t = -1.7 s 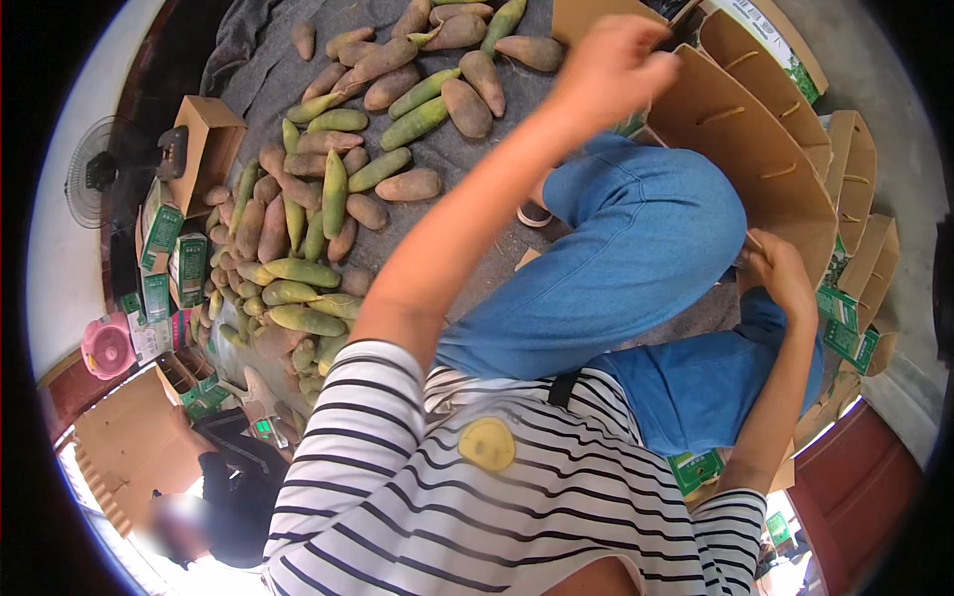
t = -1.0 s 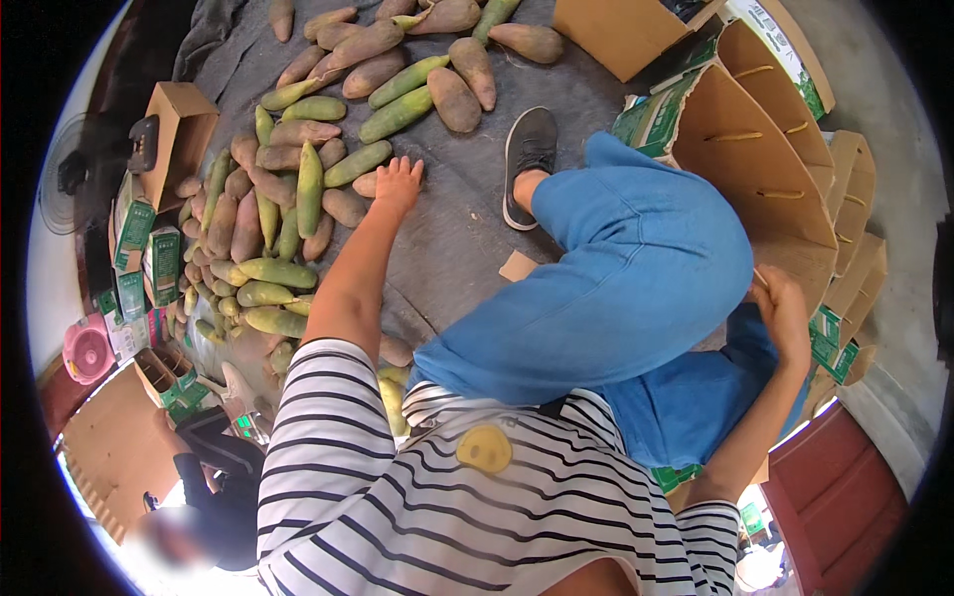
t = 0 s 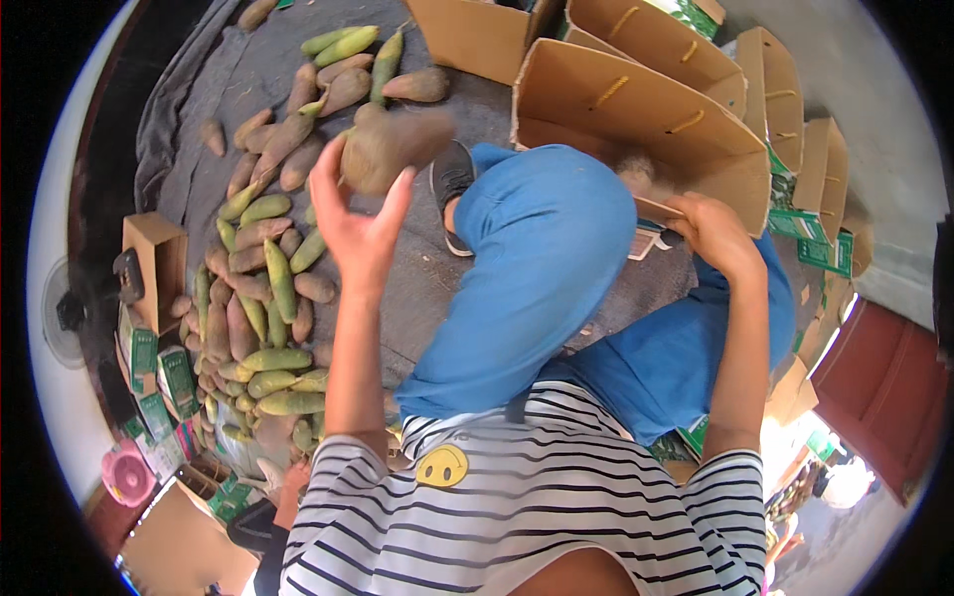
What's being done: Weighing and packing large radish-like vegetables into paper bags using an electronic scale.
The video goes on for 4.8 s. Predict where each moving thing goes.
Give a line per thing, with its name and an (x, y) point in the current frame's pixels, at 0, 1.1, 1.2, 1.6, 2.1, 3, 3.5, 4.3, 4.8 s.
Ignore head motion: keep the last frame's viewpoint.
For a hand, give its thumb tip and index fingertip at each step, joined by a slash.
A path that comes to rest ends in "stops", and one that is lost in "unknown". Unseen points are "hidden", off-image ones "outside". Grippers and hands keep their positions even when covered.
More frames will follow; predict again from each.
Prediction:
tapered green radish: (279, 279) (279, 279) (279, 279) (273, 287) (278, 275) (338, 303) (330, 256) (383, 272) (314, 210)
dark green radish: (328, 194) (328, 194) (328, 194) (328, 194) (328, 194) (328, 194) (328, 194) (350, 211) (347, 211)
brown paper bag with yellow handles: (644, 137) (650, 119) (656, 121) (644, 118) (641, 118) (647, 130) stops
left hand: (408, 172)/(346, 140) (378, 349)/(366, 341) (346, 336)/(332, 334) (289, 313)/(278, 320) (307, 295)/(288, 305) (361, 325)/(353, 332) (339, 277)/(343, 282) (372, 305)/(360, 265) (322, 236)/(294, 210)
right hand: (675, 224)/(668, 208) (692, 222)/(683, 202) (697, 225)/(690, 205) (687, 222)/(679, 203) (684, 221)/(677, 206) (684, 224)/(685, 216) (682, 225)/(679, 214) stops

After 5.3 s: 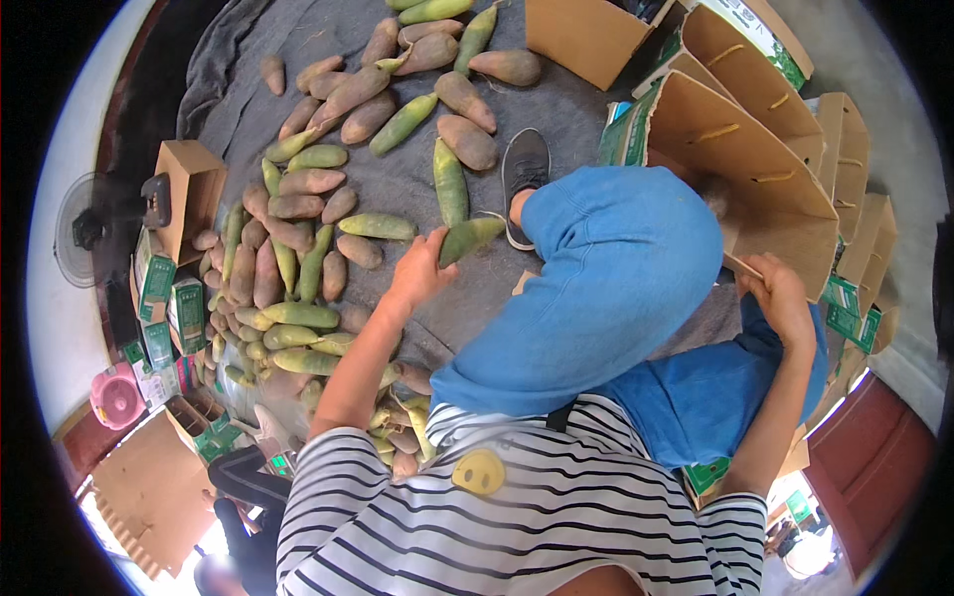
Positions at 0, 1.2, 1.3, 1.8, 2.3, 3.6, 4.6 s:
tapered green radish: (468, 238) (408, 182) (399, 172) (735, 188) (683, 167) stops
dark green radish: (450, 183) (469, 187) (469, 187) (469, 187) (448, 176) hidden (710, 203)
slender green radish: (402, 124) (402, 124) (402, 124) (402, 124) (402, 124) hidden (430, 140)
left hand: (450, 266)/(440, 224) (387, 206)/(386, 168) (376, 206)/(368, 167) (570, 67)/(545, 30) (466, 201)/(448, 208) (515, 136)/(509, 114) (444, 167)/(430, 172)

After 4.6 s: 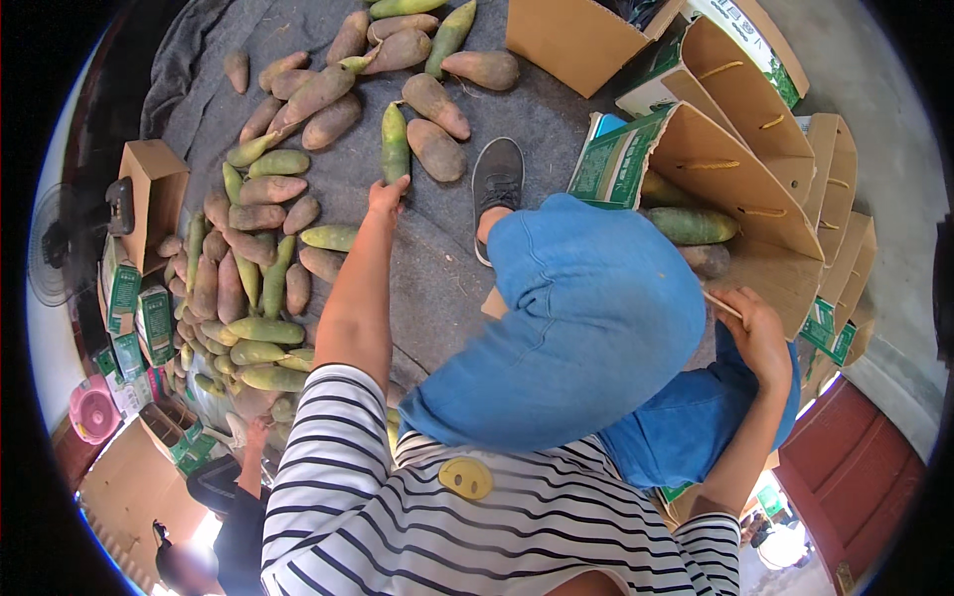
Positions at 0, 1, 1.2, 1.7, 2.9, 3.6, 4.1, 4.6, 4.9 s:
slender green radish: (395, 145) (421, 132) (579, 74) (681, 192) stops
plump brown radish: (435, 150) (435, 150) (435, 150) (435, 150) (462, 123) (712, 280) stops
brown paper bag with yellow handles: (723, 212) (711, 216) (709, 214) (716, 217) (709, 215) (709, 212) (737, 238) stops
left hand: (408, 175)/(394, 179) (416, 218)/(415, 199) (545, 196)/(538, 125) (439, 152)/(431, 147) (441, 183)/(443, 132) (758, 364)/(819, 295) (794, 251)/(808, 218) (715, 219)/(718, 190) (723, 220)/(726, 190)
right hand: (726, 317)/(719, 294) (714, 312)/(711, 292) (712, 311)/(710, 292) (716, 317)/(712, 297) (715, 314)/(712, 295) (704, 303)/(697, 293) (692, 304)/(699, 291) (750, 278)/(747, 262) (738, 259)/(737, 246)

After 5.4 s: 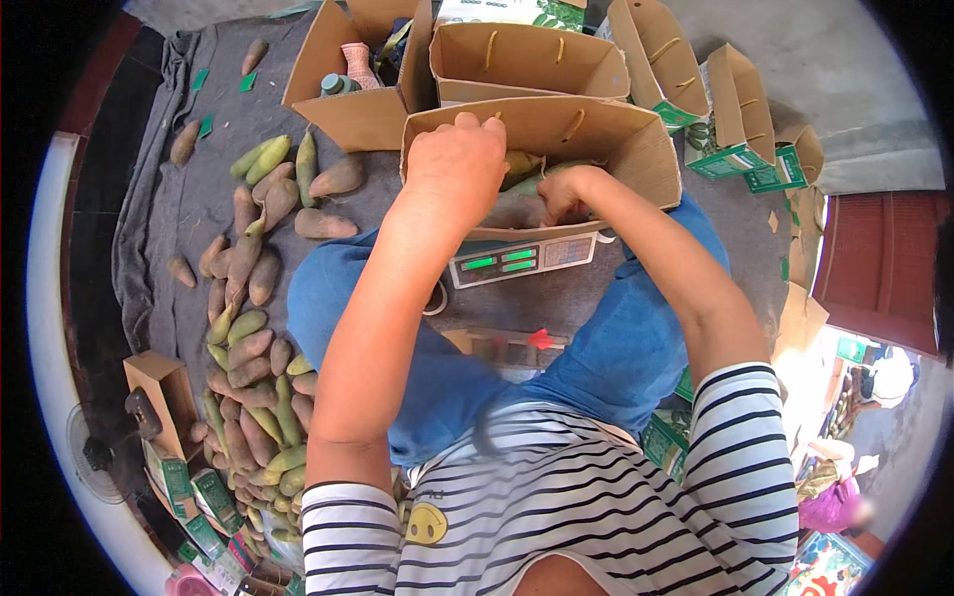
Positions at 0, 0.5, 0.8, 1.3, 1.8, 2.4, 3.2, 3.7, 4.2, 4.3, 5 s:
plump brown radish: (516, 212) (510, 188) stops
small green radish: (307, 359) (307, 359) (307, 359) (307, 359) (307, 359) (307, 359) (307, 359) (307, 362) (323, 358) (344, 356) (396, 156)
left hand: (498, 166)/(480, 146) (495, 165)/(476, 144) (501, 165)/(483, 143) (509, 171)/(496, 146) (514, 178)/(504, 150) (554, 109)/(522, 21) (397, 368)/(377, 358) (340, 356)/(332, 337) (349, 354)/(343, 338) (365, 355)/(351, 335) (350, 194)/(313, 150)
right hand: (549, 234)/(554, 211) (545, 180)/(551, 164) (557, 143)/(556, 120) (608, 131)/(610, 112) (604, 162)/(607, 141) (628, 132)/(582, 104) (598, 179)/(592, 160) (580, 208)/(571, 185) (566, 235)/(540, 218) (567, 236)/(545, 222) (544, 240)/(543, 222)

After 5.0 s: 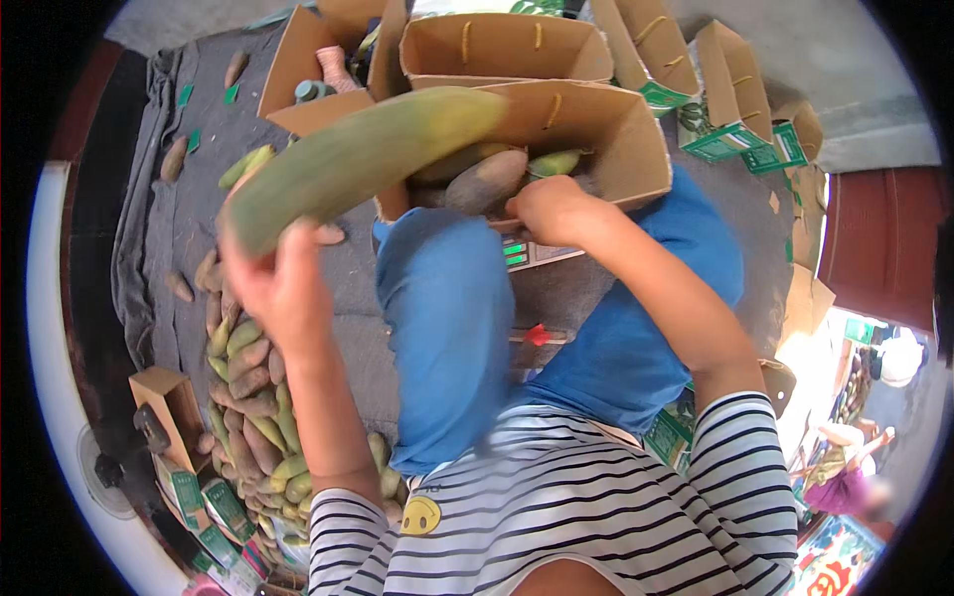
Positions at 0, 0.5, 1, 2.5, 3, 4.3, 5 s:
small green radish: (362, 161) (555, 151) stops
small brown radish: (311, 389) (311, 389) (311, 389) (362, 367) (322, 161) hidden hidden
left hand: (305, 209)/(268, 167) (170, 305)/(124, 290) (395, 369)/(374, 356) (380, 363)/(384, 369) (347, 238)/(291, 174) (387, 411)/(385, 400) (364, 385)/(360, 373)
right hand: (529, 235)/(527, 216) (528, 235)/(531, 220) (564, 223)/(562, 205) (559, 221)/(543, 209) (545, 232)/(544, 218) (557, 162)/(579, 155) (548, 171)/(569, 159)

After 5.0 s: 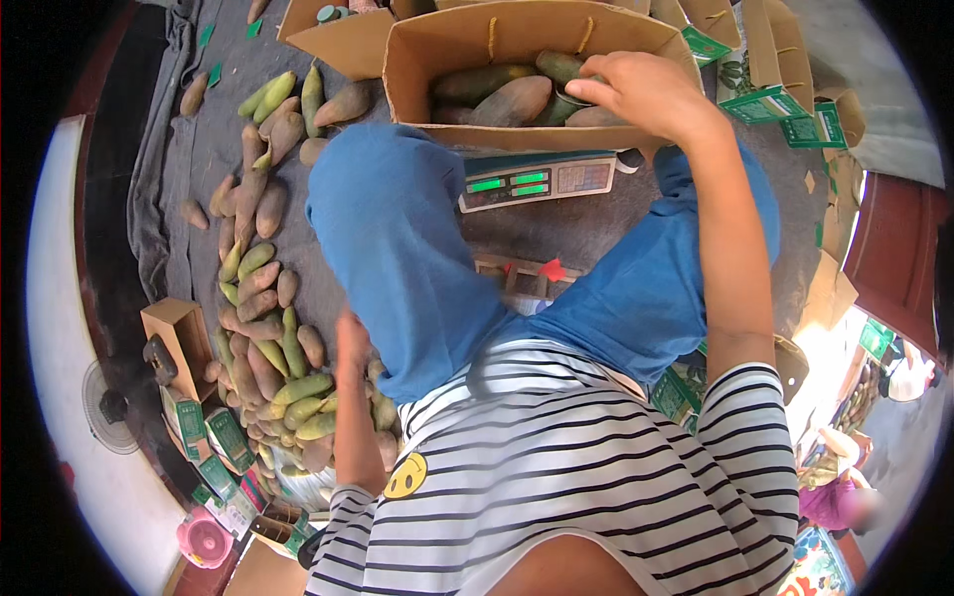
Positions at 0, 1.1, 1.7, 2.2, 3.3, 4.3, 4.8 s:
plump brown radish: (511, 103) (534, 98) (541, 92) (543, 89) hidden (494, 104) (494, 104)
left hand: (370, 307)/(367, 295) (522, 94)/(520, 59) (518, 111)/(513, 80) (524, 119)/(524, 93) (518, 97)/(531, 83) (498, 39)/(486, 21) (466, 2)/outside
right hand: (573, 87)/(597, 82) (558, 152)/(563, 135) (562, 141)/(558, 142) (558, 140)/(556, 141) (559, 145)/(560, 139) (581, 307)/(567, 274) (618, 200)/(596, 170)

